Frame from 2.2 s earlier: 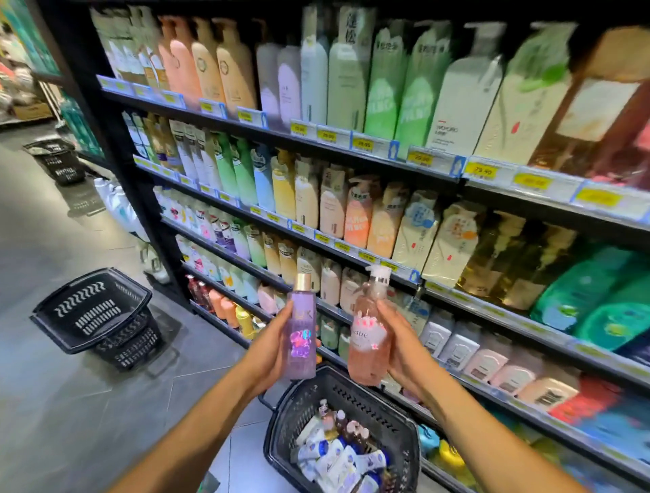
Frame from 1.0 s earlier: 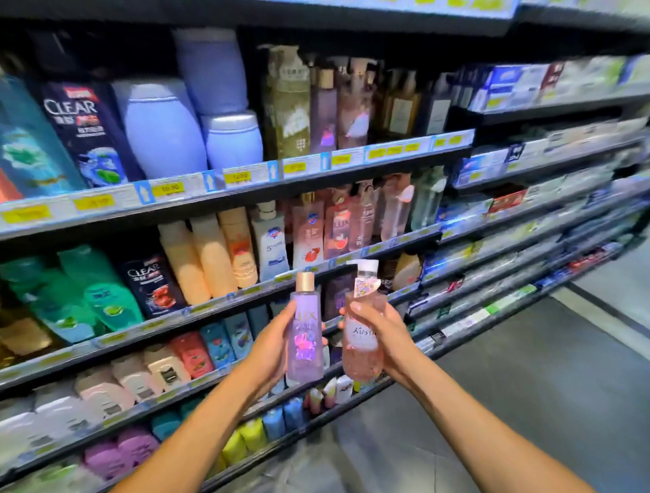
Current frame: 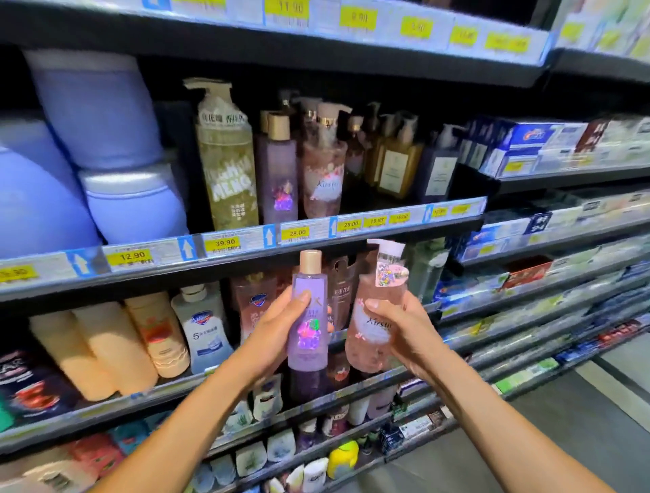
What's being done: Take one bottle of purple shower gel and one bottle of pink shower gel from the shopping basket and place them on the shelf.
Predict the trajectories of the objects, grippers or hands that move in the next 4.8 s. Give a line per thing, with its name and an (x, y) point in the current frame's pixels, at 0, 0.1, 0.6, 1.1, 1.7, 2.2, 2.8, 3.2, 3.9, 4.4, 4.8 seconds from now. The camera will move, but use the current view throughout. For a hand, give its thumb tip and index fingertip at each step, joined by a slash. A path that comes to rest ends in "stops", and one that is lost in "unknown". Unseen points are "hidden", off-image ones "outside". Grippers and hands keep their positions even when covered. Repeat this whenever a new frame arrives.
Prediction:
purple LUX shower gel bottle: (309, 315) (305, 295) (267, 220) (260, 231) (256, 234) (255, 233) (255, 233) (255, 234) (256, 233) (270, 191) (281, 167)
pink shower gel pump bottle: (375, 313) (374, 290) (377, 154) (356, 156) (346, 164) (339, 167) (338, 168) (331, 169) (331, 166) (337, 165) (337, 165)
left hand: (310, 297)/(321, 293) (309, 271)/(317, 272) (273, 202)/(289, 205) (279, 203)/(280, 213) (272, 206)/(271, 215) (271, 206)/(269, 214) (274, 207)/(271, 216) (270, 206)/(270, 215) (277, 202)/(272, 215) (291, 172)/(283, 168) (308, 155)/(299, 138)
right hand: (365, 311)/(361, 289) (367, 286)/(357, 263) (366, 167)/(369, 131) (349, 174)/(350, 128) (335, 184)/(340, 144) (329, 180)/(346, 154) (332, 201)/(350, 154) (326, 196)/(346, 160) (327, 197)/(347, 161) (352, 175)/(371, 135) (323, 197)/(317, 159)

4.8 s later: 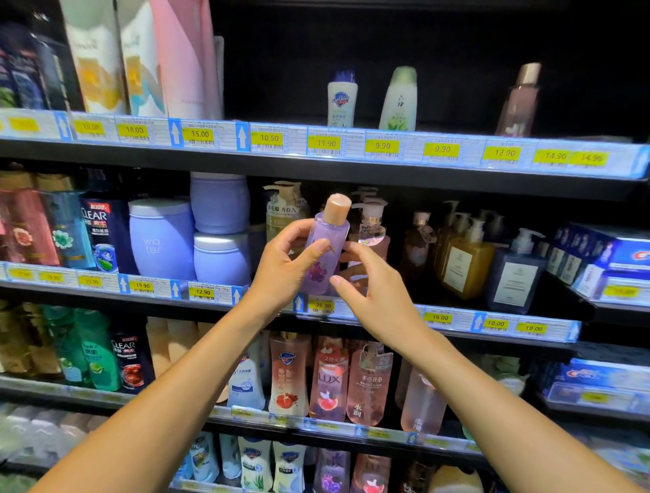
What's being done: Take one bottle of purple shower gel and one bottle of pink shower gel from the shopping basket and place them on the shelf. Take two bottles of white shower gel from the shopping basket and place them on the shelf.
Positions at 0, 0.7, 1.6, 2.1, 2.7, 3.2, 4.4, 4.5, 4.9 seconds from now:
left hand: (326, 242)/(325, 227) (322, 259)/(311, 248) (305, 309)/(318, 277) (304, 310)/(316, 277) (303, 311)/(315, 276) (276, 325)/(285, 288) outside outside outside
right hand: (333, 277)/(337, 245) (325, 290)/(341, 254) (324, 312)/(333, 278) (324, 315)/(334, 278) (325, 319)/(336, 283) (309, 329)/(315, 291) outside outside outside

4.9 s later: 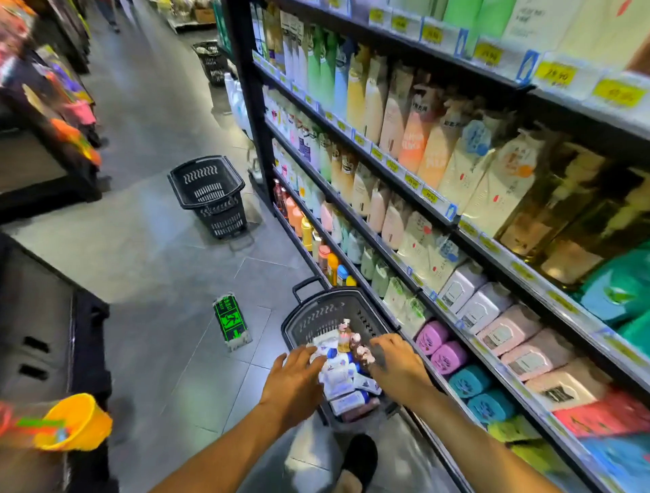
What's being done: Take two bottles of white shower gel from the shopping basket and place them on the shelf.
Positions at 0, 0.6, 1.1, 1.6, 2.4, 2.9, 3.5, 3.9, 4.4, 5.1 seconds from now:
white shower gel bottle with blue swoosh: (322, 352) (322, 352) (322, 352) (325, 351) (323, 339) (317, 335) (306, 289) (303, 252) (351, 284) outside
white shower gel bottle with blue swoosh: (348, 403) (348, 403) (348, 403) (348, 401) (349, 404) (351, 399) (351, 316) (361, 265) (411, 315) outside
left hand: (317, 398)/(319, 372) (317, 358)/(321, 347) (320, 355)/(326, 342) (322, 355)/(330, 345) (332, 333)/(328, 332) (330, 326)/(327, 330) (316, 266)/(317, 282) (306, 228)/(315, 246) (366, 254)/(369, 286) outside
right hand: (371, 365)/(371, 346) (362, 349)/(364, 349) (350, 385)/(356, 379) (351, 396)/(358, 392) (343, 389)/(356, 403) (346, 381)/(348, 389) (344, 302)/(344, 306) (383, 241)/(355, 246) (453, 298)/(407, 296) outside

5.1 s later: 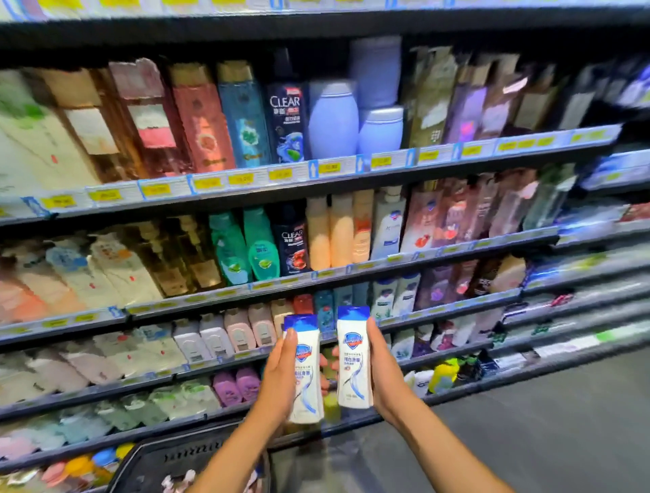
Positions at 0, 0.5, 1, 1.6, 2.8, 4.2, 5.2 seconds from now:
white shower gel bottle with blue swoosh: (304, 368) (367, 282) (430, 250) (475, 196) outside outside outside
white shower gel bottle with blue swoosh: (354, 357) (413, 282) (463, 242) (495, 196) outside outside outside
left hand: (297, 333)/(311, 345) (367, 249)/(374, 265) (418, 228)/(428, 236) (464, 168)/(464, 182) outside outside outside
right hand: (366, 319)/(337, 344) (429, 247)/(400, 268) (475, 211)/(444, 235) (499, 177)/(474, 196) outside outside outside

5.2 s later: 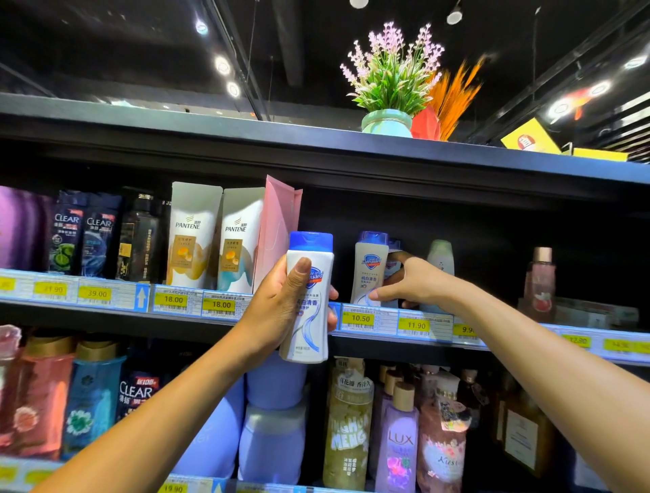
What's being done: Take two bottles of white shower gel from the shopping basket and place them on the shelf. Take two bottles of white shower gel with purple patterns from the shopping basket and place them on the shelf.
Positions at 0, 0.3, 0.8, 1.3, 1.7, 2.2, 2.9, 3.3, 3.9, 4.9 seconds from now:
white shower gel bottle with blue swoosh: (308, 297) (320, 296) (413, 249) (426, 270) (416, 275) (404, 274) (404, 274) (417, 270) hidden hidden
left hand: (308, 260)/(319, 272) (327, 257)/(333, 266) (426, 233)/(421, 200) (373, 327)/(370, 314) (368, 327)/(362, 314) (366, 325)/(357, 318) (363, 330)/(352, 322) (309, 365)/(299, 345) outside unknown
right hand: (368, 293)/(376, 273) (392, 267)/(395, 253) (417, 270)/(418, 242) (423, 281)/(431, 266) (414, 293)/(423, 277) (403, 295)/(409, 277) (406, 296)/(421, 277) (370, 321)/(374, 300) outside outside

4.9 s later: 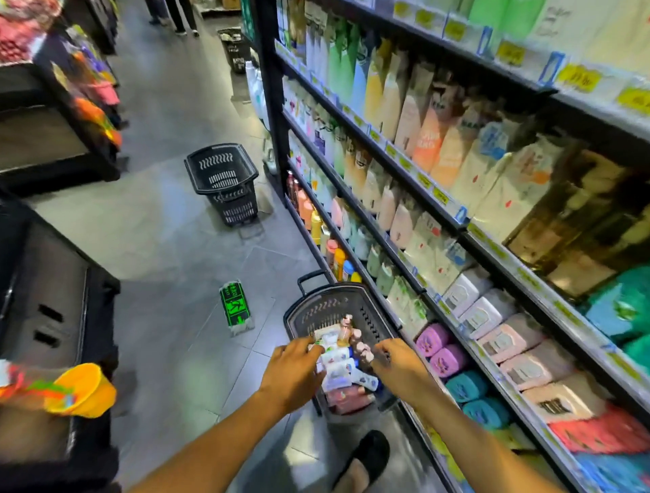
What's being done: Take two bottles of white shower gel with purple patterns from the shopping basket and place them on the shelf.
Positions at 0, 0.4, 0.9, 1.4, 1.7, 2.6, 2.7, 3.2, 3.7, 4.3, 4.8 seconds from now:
white shower gel bottle with purple pattern: (333, 344) (333, 344) (333, 344) (333, 344) (333, 344) (341, 355) (340, 355) (327, 340) (321, 290) (332, 292) (364, 393)
white shower gel bottle with purple pattern: (363, 379) (363, 379) (363, 379) (363, 379) (362, 379) (359, 380) (359, 380) (352, 368) (353, 308) (378, 322) (421, 459)
left hand: (322, 373)/(321, 351) (323, 339)/(321, 330) (323, 323)/(327, 314) (327, 348)/(331, 338) (330, 352)/(334, 343) (338, 360)/(335, 350) (337, 360)/(335, 351) (327, 343)/(323, 333) (325, 293)/(328, 283) (342, 265)/(348, 290) (394, 363)/(388, 412)
right hand: (374, 361)/(374, 355) (369, 333)/(370, 330) (354, 341)/(359, 350) (355, 370)/(357, 374) (358, 375)/(358, 386) (356, 373)/(356, 379) (355, 375)/(355, 380) (343, 366)/(345, 371) (339, 307)/(345, 307) (386, 304)/(377, 311) (452, 462)/(419, 445)

